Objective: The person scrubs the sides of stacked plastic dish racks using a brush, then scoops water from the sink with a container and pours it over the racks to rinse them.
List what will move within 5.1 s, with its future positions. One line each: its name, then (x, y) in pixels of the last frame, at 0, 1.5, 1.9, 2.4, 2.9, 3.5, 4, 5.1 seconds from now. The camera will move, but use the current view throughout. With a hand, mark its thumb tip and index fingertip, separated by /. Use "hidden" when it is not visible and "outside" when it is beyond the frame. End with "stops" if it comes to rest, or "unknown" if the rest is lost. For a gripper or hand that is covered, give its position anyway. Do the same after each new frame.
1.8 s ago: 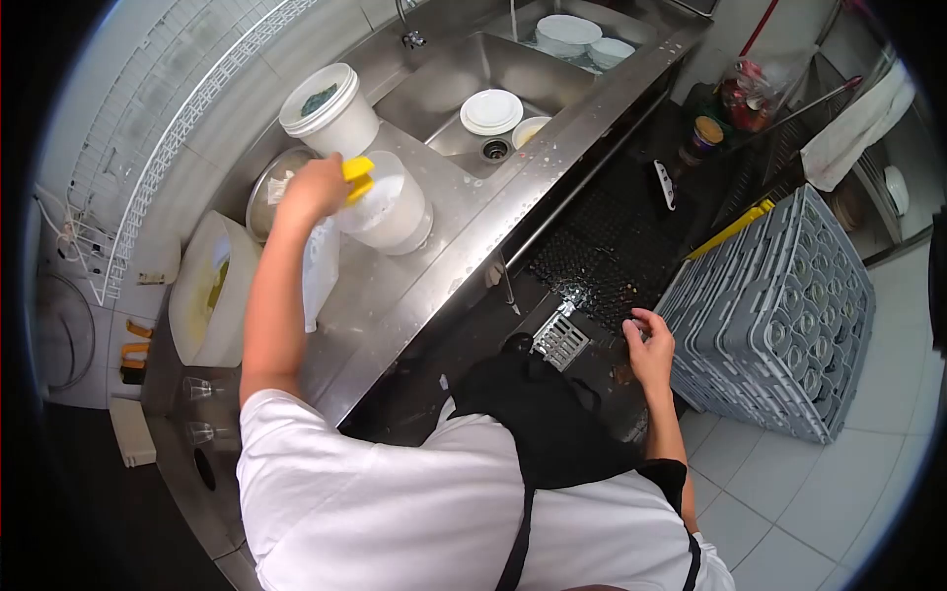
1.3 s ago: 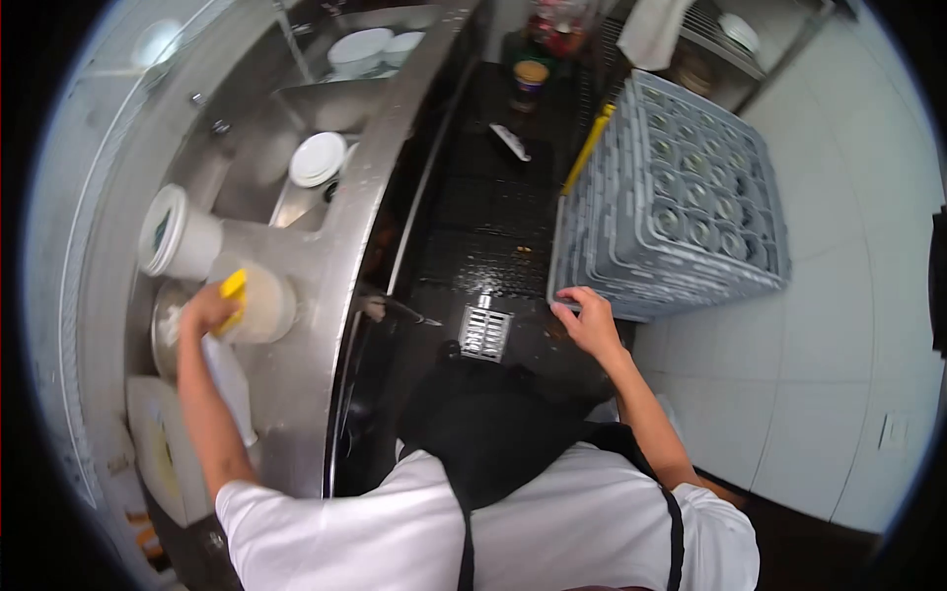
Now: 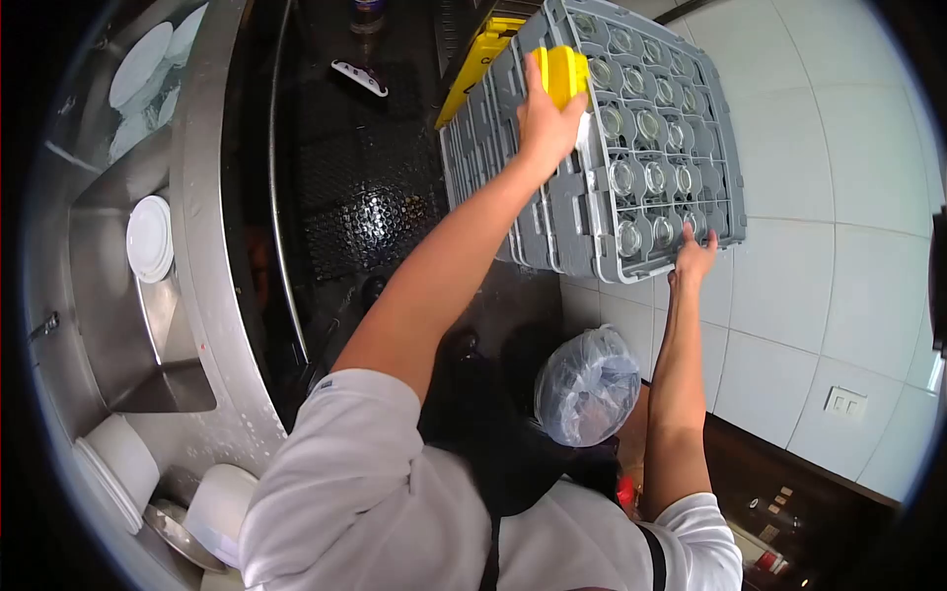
yellow scrub brush: (561, 81) (558, 36) (558, 46) (565, 88) (541, 74) (541, 54) (531, 37) (543, 97)
left hand: (589, 102)/(524, 61) (582, 58)/(531, 10) (580, 71)/(530, 20) (580, 115)/(534, 55) (564, 95)/(516, 52) (552, 67)/(508, 28) (548, 58)/(506, 17) (561, 120)/(516, 72)
right hand: (686, 225)/(710, 232) (686, 223)/(688, 229) stops

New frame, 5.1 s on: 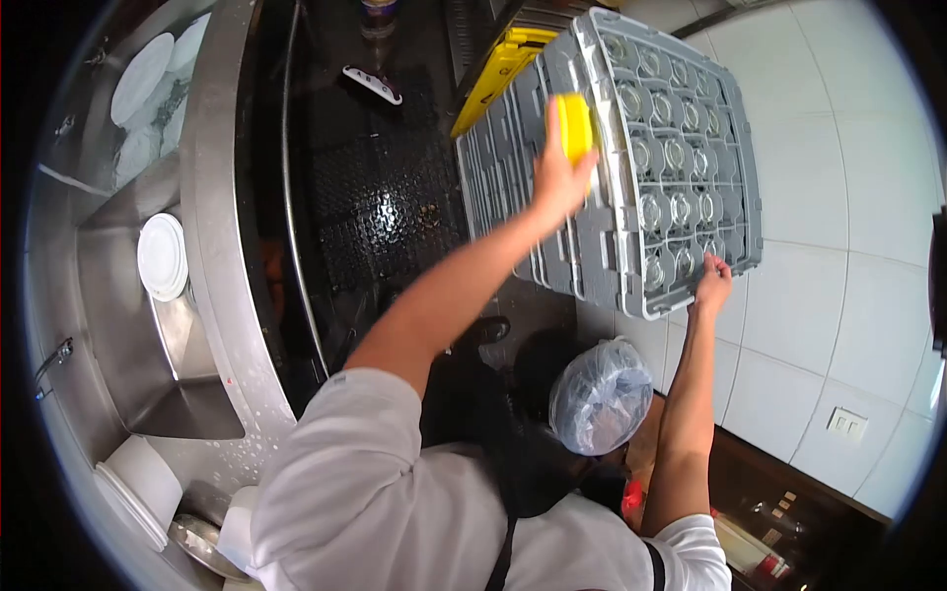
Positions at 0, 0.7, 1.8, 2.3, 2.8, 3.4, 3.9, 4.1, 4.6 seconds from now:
yellow scrub brush: (574, 130) (563, 185) (528, 100) (555, 156) (551, 148) (557, 186) (561, 231) (547, 130) (561, 274)
left hand: (593, 154)/(546, 102) (577, 200)/(534, 153) (549, 114)/(500, 80) (573, 172)/(530, 133) (569, 168)/(531, 124) (568, 200)/(535, 158) (572, 241)/(539, 196) (563, 150)/(525, 110) (573, 287)/(534, 244)
right hand: (706, 253)/(708, 259) (708, 251)/(709, 258) (709, 253)/(710, 259) (706, 253)/(708, 259) (708, 252)/(709, 257) (706, 254)/(707, 258) (706, 252)/(707, 256) (706, 253)/(708, 258) (716, 258)/(731, 261)

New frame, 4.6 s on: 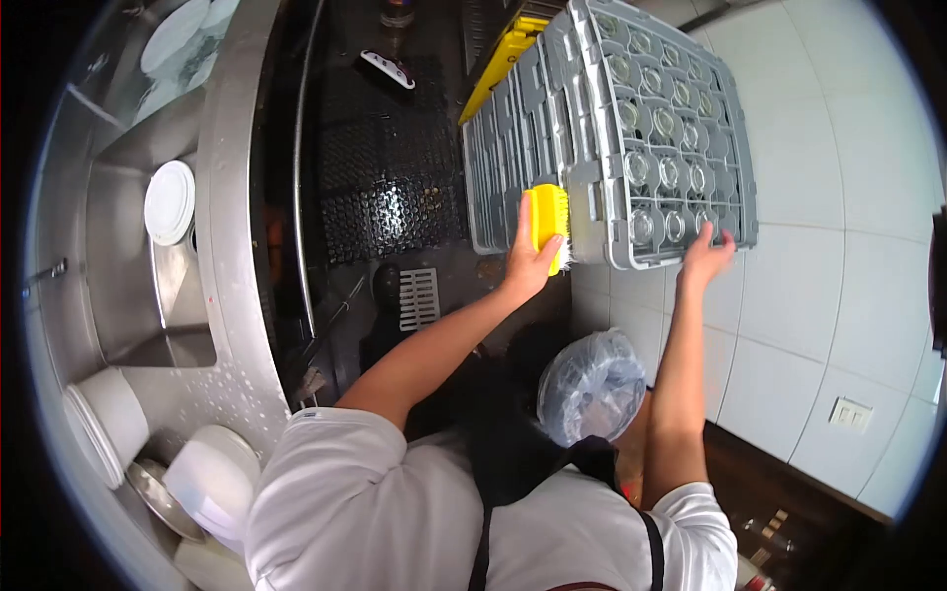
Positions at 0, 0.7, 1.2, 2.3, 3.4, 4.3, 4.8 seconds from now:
yellow scrub brush: (549, 223) (523, 170) (548, 131) (540, 117) (534, 118) (542, 145) (533, 189)
left hand: (561, 238)/(524, 193) (403, 144)/(412, 101) (265, 68)/(272, 28) (300, 13)/outside outside outside (270, 58)/(250, 24)
right hand: (708, 225)/(723, 231) (519, 185)/(513, 159) (528, 132)/(531, 128) (510, 115)/(518, 112) (513, 92)/(511, 115) (512, 132)/(521, 132) (506, 168)/(512, 171)

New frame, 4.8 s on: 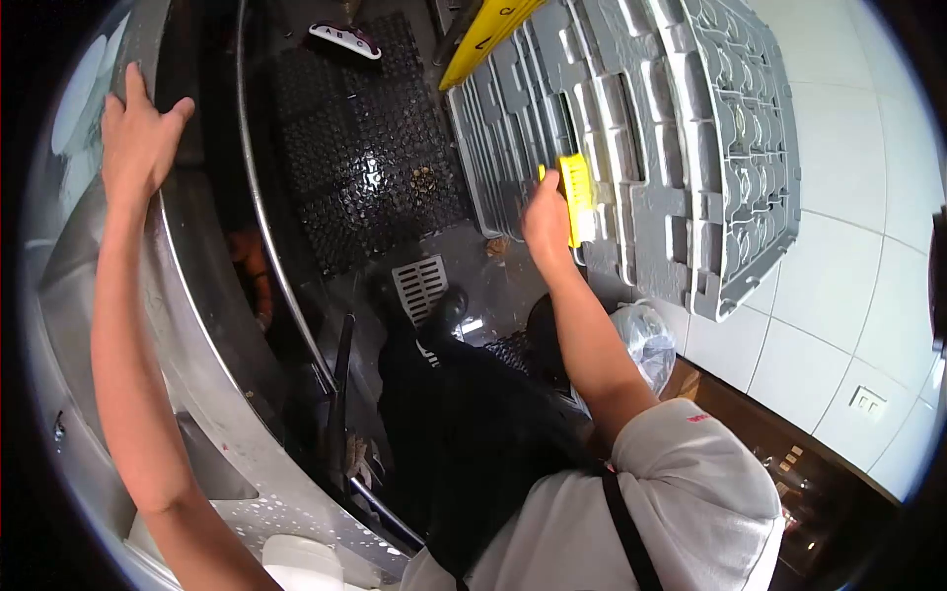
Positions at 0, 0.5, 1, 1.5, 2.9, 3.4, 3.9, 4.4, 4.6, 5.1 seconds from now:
yellow scrub brush: (576, 197) (572, 174) (567, 153) (590, 119) (680, 45) outside (708, 128) outside (666, 35) (670, 10)
left hand: (170, 98)/(129, 64) (166, 80)/(134, 46) (165, 63)/(133, 24) unknown
right hand: (538, 171)/(544, 171) (540, 166)/(547, 156) (540, 120)/(549, 107) (553, 101)/(560, 90) (632, 18)/(652, 15) outside (751, 270)/(771, 237) (783, 246)/(806, 244) (787, 240)/(808, 252) (772, 237)/(799, 247)

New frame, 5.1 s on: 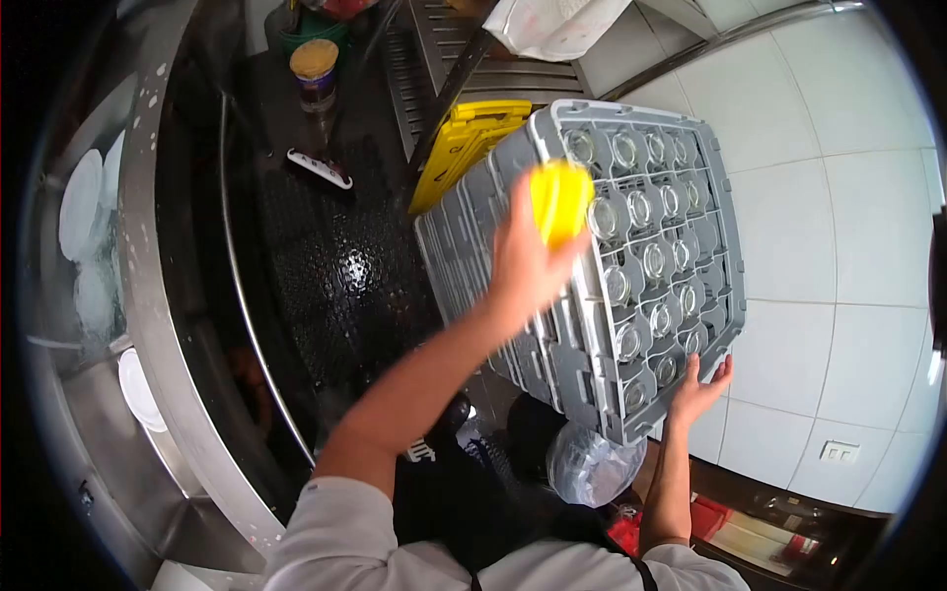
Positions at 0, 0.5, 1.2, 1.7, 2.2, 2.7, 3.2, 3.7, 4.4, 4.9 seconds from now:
yellow scrub brush: (559, 207) (522, 159) (553, 270) (501, 237) (481, 184) (473, 161) (491, 237) (482, 267) (446, 196) (445, 193)
left hand: (580, 231)/(533, 169) (552, 172)/(502, 141) (570, 269)/(520, 223) (520, 240)/(482, 215) (501, 184)/(462, 170) (497, 166)/(446, 147) (508, 243)/(463, 215) (500, 270)/(459, 242) (461, 195)/(424, 183) (453, 186)/(422, 179)

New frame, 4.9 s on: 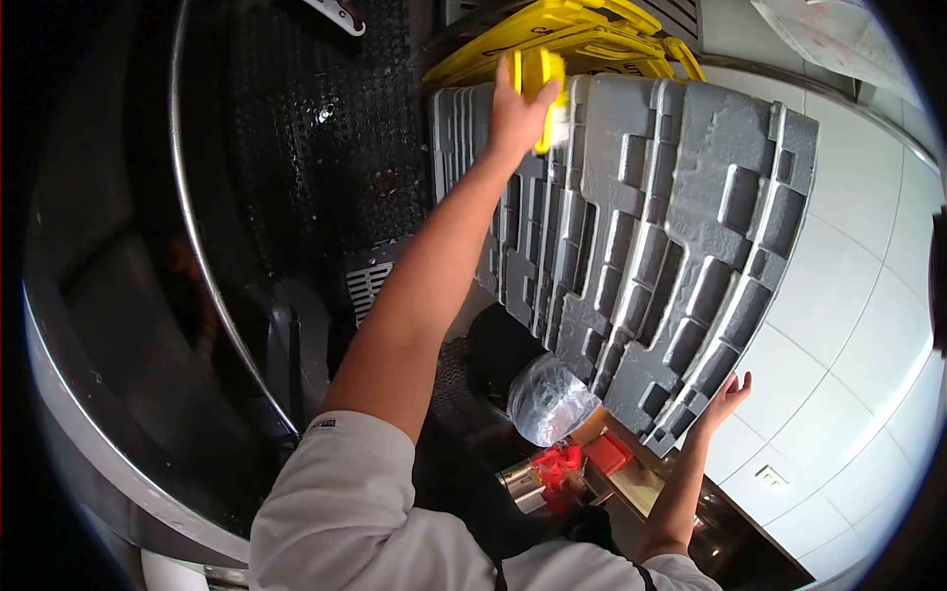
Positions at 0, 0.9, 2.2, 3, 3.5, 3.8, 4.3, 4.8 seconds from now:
yellow scrub brush: (539, 89) (508, 218) (530, 326) (595, 403) (638, 429) (666, 366) (698, 333) (747, 282)
left hand: (561, 86)/(506, 55) (524, 226)/(488, 189) (547, 328)/(518, 306) (613, 403)/(590, 382) (658, 432)/(648, 407) (688, 374)/(677, 337) (722, 342)/(707, 295) (768, 293)/(758, 244)
right hand: (732, 374)/(747, 372) (731, 374)/(749, 370) (727, 362)/(764, 363) (724, 369)/(763, 374) unknown

